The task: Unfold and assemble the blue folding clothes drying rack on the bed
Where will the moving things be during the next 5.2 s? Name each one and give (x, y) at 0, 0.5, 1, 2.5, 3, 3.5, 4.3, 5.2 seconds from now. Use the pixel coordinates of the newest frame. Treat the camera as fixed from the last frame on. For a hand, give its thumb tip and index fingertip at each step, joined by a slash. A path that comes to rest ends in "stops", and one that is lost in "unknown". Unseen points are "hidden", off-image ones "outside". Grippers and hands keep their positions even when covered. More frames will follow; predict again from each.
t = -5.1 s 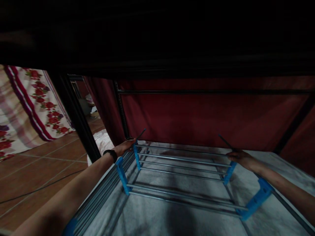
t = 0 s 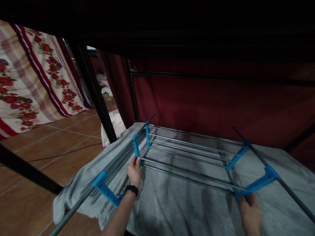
grey metal rod: hidden hidden hidden hidden hidden (163, 139) (179, 168) (181, 166)
left hand: (139, 158)/(139, 156) (142, 164)/(141, 160) (142, 168)/(139, 160) unknown

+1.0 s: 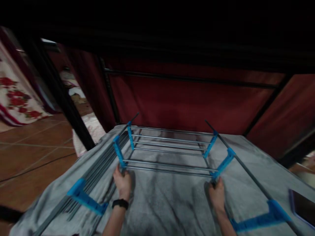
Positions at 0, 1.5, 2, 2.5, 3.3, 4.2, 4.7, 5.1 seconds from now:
grey metal rod: hidden hidden hidden (144, 139) (163, 163) (164, 162) stops
right hand: (210, 183)/(215, 175) (196, 197)/(194, 190) (196, 195)/(193, 189) (196, 196)/(193, 188) (210, 177)/(209, 174) (211, 166)/(211, 164) (212, 168)/(212, 165) (223, 172)/(226, 167)

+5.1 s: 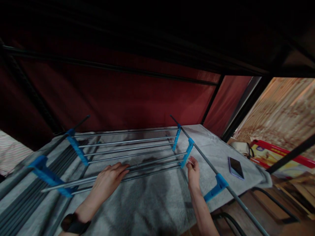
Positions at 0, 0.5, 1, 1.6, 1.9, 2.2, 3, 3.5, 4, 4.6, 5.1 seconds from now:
grey metal rod: (129, 168) (127, 168) (129, 168) (131, 167) (131, 167) (132, 167) (131, 168) (130, 166) (131, 163) (132, 162) (131, 156)
left hand: (126, 170)/(130, 167) (127, 171)/(130, 169) (129, 171)/(131, 169) (129, 169)/(133, 165) (129, 168)/(133, 164) (130, 168)/(134, 164) (128, 170)/(132, 166) (127, 170)/(131, 166) (126, 165)/(130, 162) (128, 164)/(132, 161) (129, 156)/(131, 154)
right hand: (188, 163)/(190, 157) (185, 161)/(190, 154) (185, 162)/(190, 154) (187, 159)/(190, 152) (187, 158)/(188, 151) (187, 159)/(188, 151) (188, 164)/(191, 156) (189, 151)/(188, 147) (189, 148)/(191, 141) stops

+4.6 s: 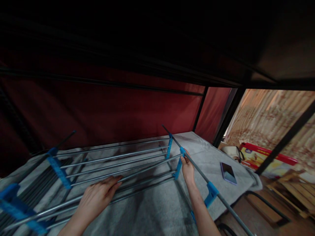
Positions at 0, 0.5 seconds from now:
left hand: (118, 183)/(122, 178) (119, 174)/(122, 170)

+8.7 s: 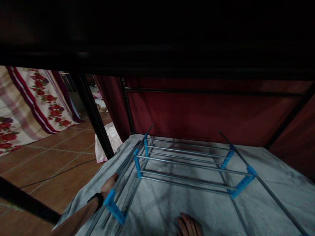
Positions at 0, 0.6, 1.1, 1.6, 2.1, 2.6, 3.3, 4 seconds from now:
grey metal rod: hidden (118, 158) (164, 168) (173, 176) (179, 182) (177, 179) (177, 172) (178, 169)

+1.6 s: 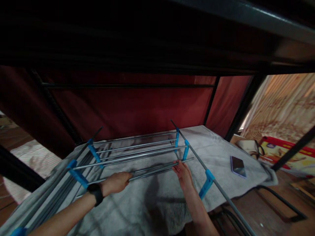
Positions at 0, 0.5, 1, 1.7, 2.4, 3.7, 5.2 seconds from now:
metal drying rack with blue brackets: (143, 169) (143, 169) (143, 169) (141, 172) (139, 171) (134, 178) (132, 179)
grey metal rod: (126, 175) (138, 178) (135, 175) (132, 169) (132, 166) (136, 168) (131, 169)
right hand: (179, 161)/(178, 162) (171, 160)/(171, 161) (170, 157)/(170, 158) (181, 160)/(182, 159) (186, 160)/(186, 152) (157, 167)/(150, 164) (104, 179)/(95, 177)

